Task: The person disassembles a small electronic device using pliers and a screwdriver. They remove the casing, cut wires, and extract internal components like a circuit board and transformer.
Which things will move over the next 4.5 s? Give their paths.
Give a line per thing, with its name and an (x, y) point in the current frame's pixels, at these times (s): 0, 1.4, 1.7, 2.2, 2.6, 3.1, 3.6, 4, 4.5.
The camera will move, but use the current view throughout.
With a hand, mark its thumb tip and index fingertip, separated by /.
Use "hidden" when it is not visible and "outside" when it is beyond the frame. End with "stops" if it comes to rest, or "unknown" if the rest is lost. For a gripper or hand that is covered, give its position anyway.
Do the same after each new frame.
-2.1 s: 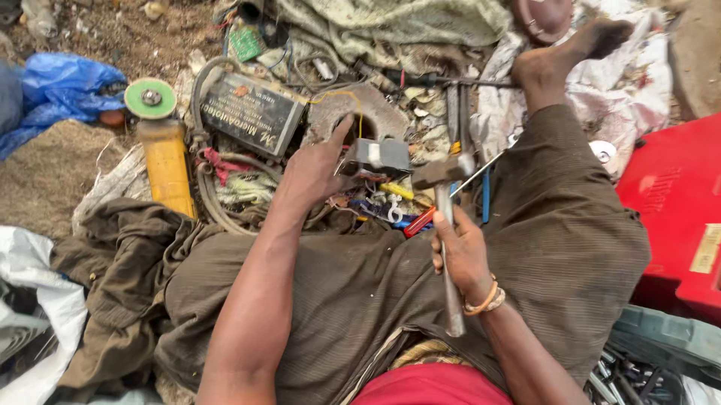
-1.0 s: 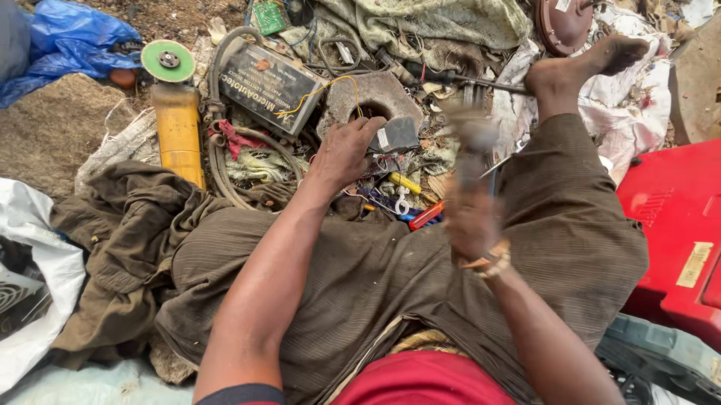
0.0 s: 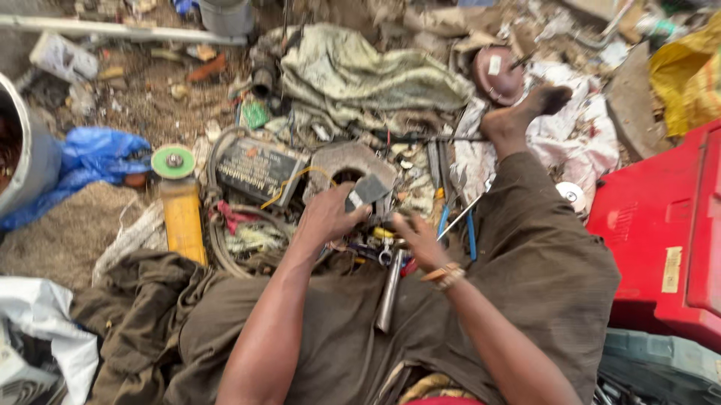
dark gray device casing: (366, 194) (348, 183) (328, 168) (361, 192) (364, 199) (378, 195) (357, 200) (333, 198) (307, 183)
flat black casing cover: hidden (375, 207) (369, 209) hidden hidden hidden (399, 211) (419, 215) (372, 247)
yellow circuit board with wires: hidden hidden hidden hidden hidden hidden (382, 191) (389, 201) (361, 211)
left hand: (367, 211)/(353, 186) (359, 188)/(339, 165) (330, 171)/(313, 158) (365, 212)/(351, 168) (373, 222)/(359, 184) (362, 221)/(324, 172) (379, 215)/(349, 171) (310, 185)/(307, 162) (288, 178)/(282, 152)
right hand: (395, 218)/(398, 211) (373, 221)/(379, 185) (378, 222)/(386, 177) (383, 203)/(372, 184) (371, 212)/(366, 196) (386, 208)/(405, 163) (379, 224)/(395, 180) (419, 225)/(426, 181) (388, 251)/(407, 209)

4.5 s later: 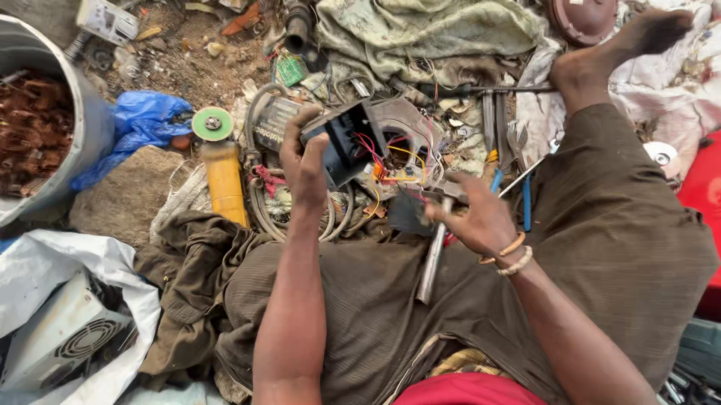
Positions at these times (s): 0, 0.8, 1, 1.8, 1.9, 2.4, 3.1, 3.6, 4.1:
dark gray device casing: (344, 144) (333, 140) (340, 136) (371, 158) (374, 158) (387, 169) (355, 139) (357, 134) (366, 143)
flat black casing cover: (410, 214) (391, 208) stops
yellow circuit board with wires: (400, 174) (385, 184) (393, 187) (395, 193) (398, 194) (397, 205) (403, 186) (406, 181) (402, 189)
blue-handled cutting pliers: (514, 178) (514, 178) (500, 171) (500, 186) (500, 186) (500, 186) (500, 186) (504, 184) (518, 184)
long red-handled screwdriver: (501, 192) (501, 192) (501, 192) (487, 198) (488, 192) (488, 192) (488, 192) (488, 192) (502, 205)
left hand: (325, 139)/(318, 112) (320, 125)/(307, 118) (333, 130)/(319, 117) (360, 141)/(354, 127) (364, 144)/(362, 131) (372, 168)/(383, 118) (328, 139)/(339, 113) (337, 129)/(328, 98) (347, 125)/(335, 108)
right hand: (428, 216)/(451, 172) (409, 181)/(415, 167) (475, 171)/(494, 169) (452, 172)/(463, 164) (427, 177)/(435, 165) (414, 153)/(419, 135) (406, 304)/(378, 285) (486, 171)/(505, 161) (513, 184)/(524, 174)

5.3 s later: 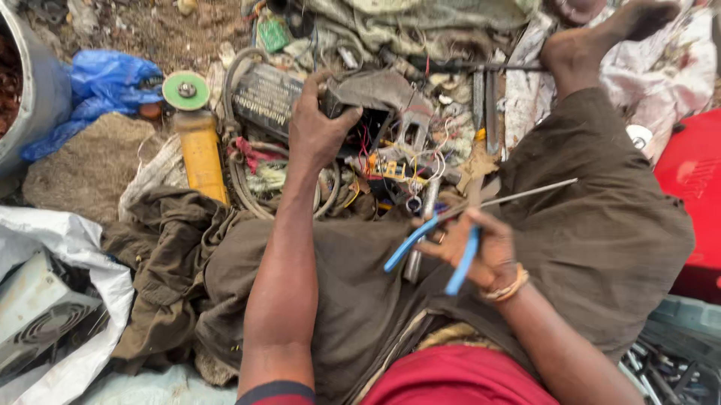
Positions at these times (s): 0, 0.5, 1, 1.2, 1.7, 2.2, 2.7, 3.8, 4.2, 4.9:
dark gray device casing: (355, 121) (370, 122) (378, 112) (376, 113) (379, 111) (376, 108) (373, 105) (383, 100) (383, 100) (375, 109)
blue-handled cutting pliers: (456, 219) (474, 196) (460, 143) (457, 142) (454, 141) (461, 158) (458, 125) (470, 113) (461, 102) (463, 117)
left hand: (362, 114)/(329, 73) (380, 111)/(353, 86) (409, 109)/(370, 84) (411, 112)/(371, 87) (416, 111)/(376, 91) (411, 111)/(374, 89) (409, 108)/(371, 89) (390, 99)/(357, 87) (397, 99)/(360, 87) (365, 90)/(344, 87)
right hand: (469, 216)/(437, 203) (475, 224)/(460, 176) (474, 174)/(454, 129) (470, 170)/(454, 131) (475, 167)/(453, 130) (467, 171)/(479, 156) (471, 158)/(475, 118) (481, 140)/(479, 82) (468, 126)/(471, 75) (466, 146)/(454, 112)

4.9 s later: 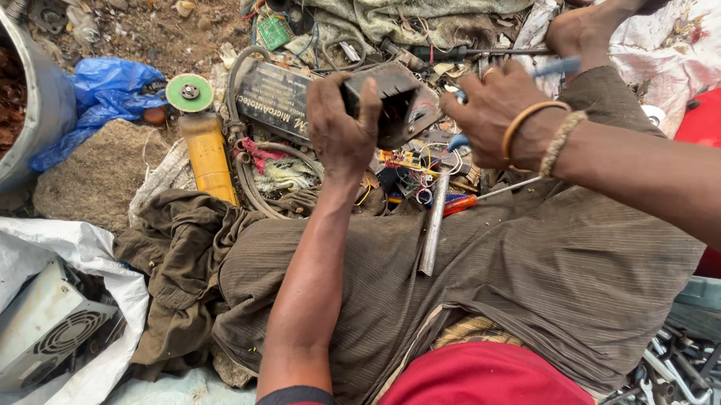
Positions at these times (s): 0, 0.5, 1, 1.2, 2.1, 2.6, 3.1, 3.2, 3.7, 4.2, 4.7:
dark gray device casing: (381, 101) (383, 94) (378, 91) (378, 89) (363, 86) (367, 96) (366, 95) (371, 93) stops
blue-handled cutting pliers: (473, 104) (463, 88) (453, 80) (453, 80) (447, 132) (387, 190) (398, 196) (392, 190) (390, 188) (391, 190) (390, 203)
left hand: (371, 82)/(348, 81) (389, 85)/(353, 82) (385, 81)/(348, 79) (383, 80)/(346, 79) (355, 78)/(329, 78) (364, 94)/(333, 87) (362, 99)/(328, 90) (368, 105)/(332, 92) (365, 108)/(330, 95) (351, 111)/(328, 94) (348, 111)/(325, 97)
right hand: (476, 134)/(463, 101) (471, 98)/(473, 59) (458, 94)/(472, 57) (457, 93)/(474, 55) (447, 162)/(463, 147) (384, 190)/(369, 199) (393, 198)/(380, 206) (386, 193)/(370, 200) (375, 186)/(363, 190) (396, 188)/(353, 191) (379, 211)/(372, 218)

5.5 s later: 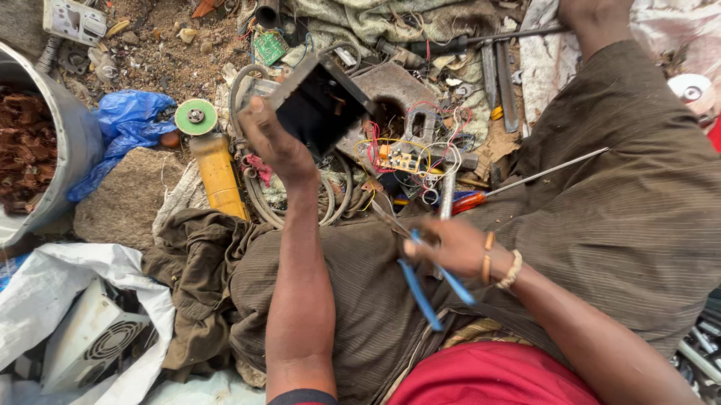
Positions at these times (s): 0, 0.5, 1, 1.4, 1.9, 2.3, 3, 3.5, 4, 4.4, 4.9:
dark gray device casing: (319, 107) (588, 216) hidden hidden hidden hidden hidden hidden hidden hidden hidden
yellow circuit board with wires: (403, 160) (403, 160) (401, 163) (391, 163) (405, 150) (428, 148) (400, 154) (393, 182) (453, 193) (455, 180) (460, 178)
blue-handled cutting pliers: (412, 245) (433, 224) stops
left hand: (262, 107)/(274, 104) (355, 102)/(346, 96) (379, 182)/(380, 137) (365, 162)/(354, 158) (330, 133)/(323, 148) (306, 145)/(312, 156) (351, 130)/(356, 134) (394, 185)/(394, 173) (427, 207)/(406, 196) (412, 175)/(415, 177) (403, 173)/(407, 188)
right hand: (408, 243)/(425, 231) (627, 187)/(626, 156) unknown

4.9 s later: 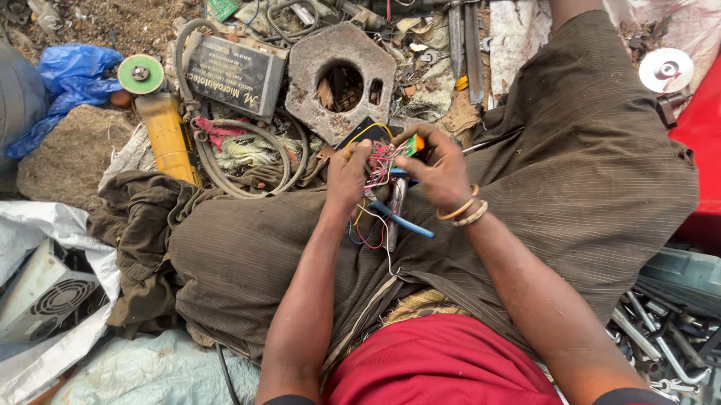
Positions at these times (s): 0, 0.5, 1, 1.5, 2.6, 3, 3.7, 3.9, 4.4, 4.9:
yellow circuit board with wires: (406, 149) (410, 144) (414, 145) (411, 149) (389, 166) (381, 164) (377, 135) (375, 129) (391, 134) (380, 127)
blue-handled cutting pliers: (383, 194) (383, 194) (383, 194) (383, 194) (383, 194) (383, 194) (383, 194) (383, 194) (402, 189) (386, 189)
left hand: (368, 143)/(371, 159) (397, 175)/(369, 111) (399, 174)/(396, 158) (413, 181)/(402, 162) (387, 182)/(388, 157) (383, 169)/(376, 155) (372, 145)/(383, 147) (377, 138)/(387, 141) (407, 170)/(390, 142) (386, 157)/(383, 136)
right hand: (397, 159)/(402, 135) (406, 156)/(410, 124) (413, 153)/(411, 124) (407, 163)/(406, 131) (390, 176)/(393, 145) (382, 180)/(389, 143) (460, 137)/(469, 134) (480, 137)/(476, 133) (406, 215)/(387, 207) (415, 183)/(420, 163)

